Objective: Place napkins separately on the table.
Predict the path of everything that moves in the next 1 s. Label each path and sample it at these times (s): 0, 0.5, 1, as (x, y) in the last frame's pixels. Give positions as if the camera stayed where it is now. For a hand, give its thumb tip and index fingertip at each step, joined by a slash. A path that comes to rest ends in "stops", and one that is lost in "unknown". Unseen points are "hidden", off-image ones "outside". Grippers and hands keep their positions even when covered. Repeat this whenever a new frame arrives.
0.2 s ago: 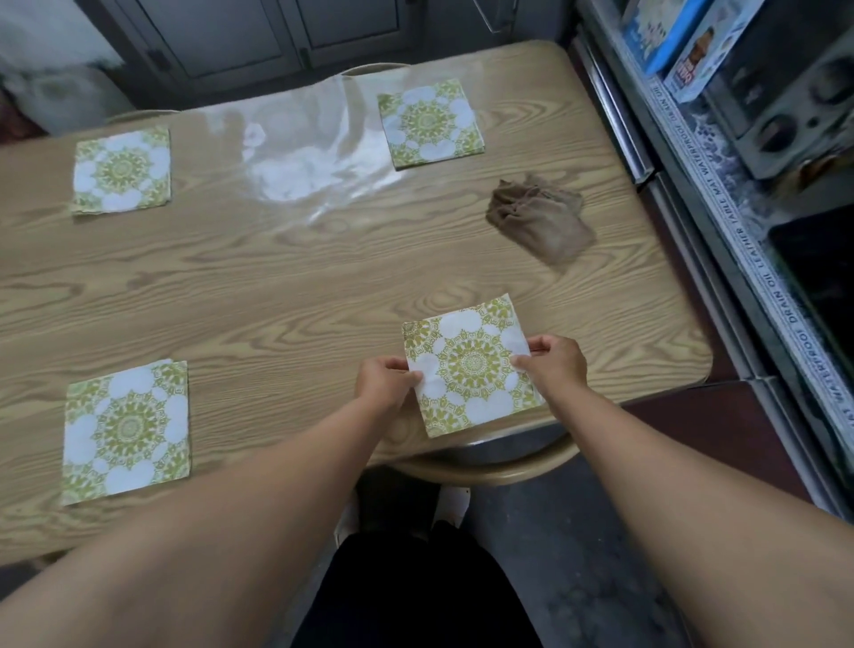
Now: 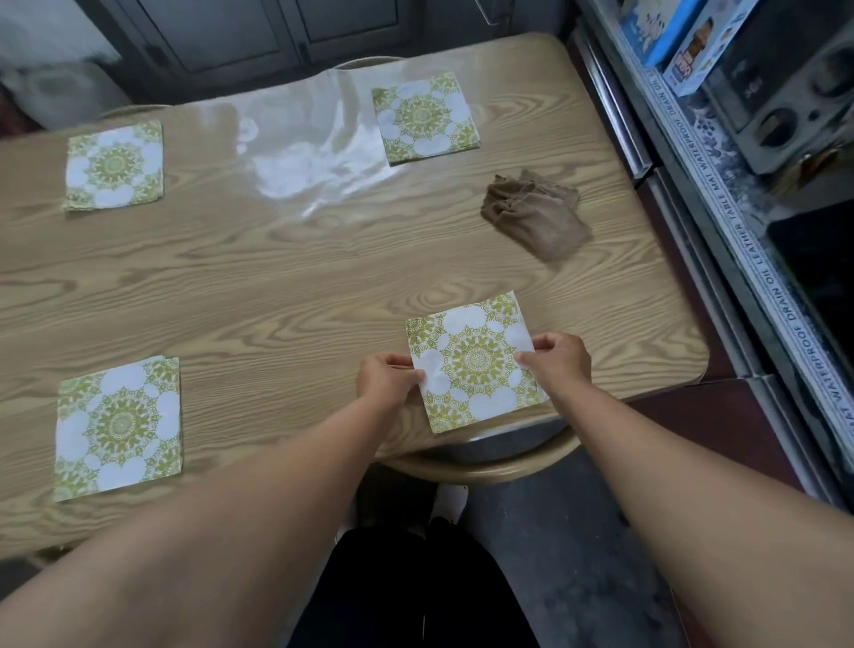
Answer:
green and white patterned napkin: (476, 361) (481, 359) (473, 343)
left hand: (426, 376)/(417, 366) (423, 365)/(420, 364) (413, 354)/(408, 351)
right hand: (515, 354)/(520, 348) (525, 348)/(530, 346) (518, 332)/(526, 334)

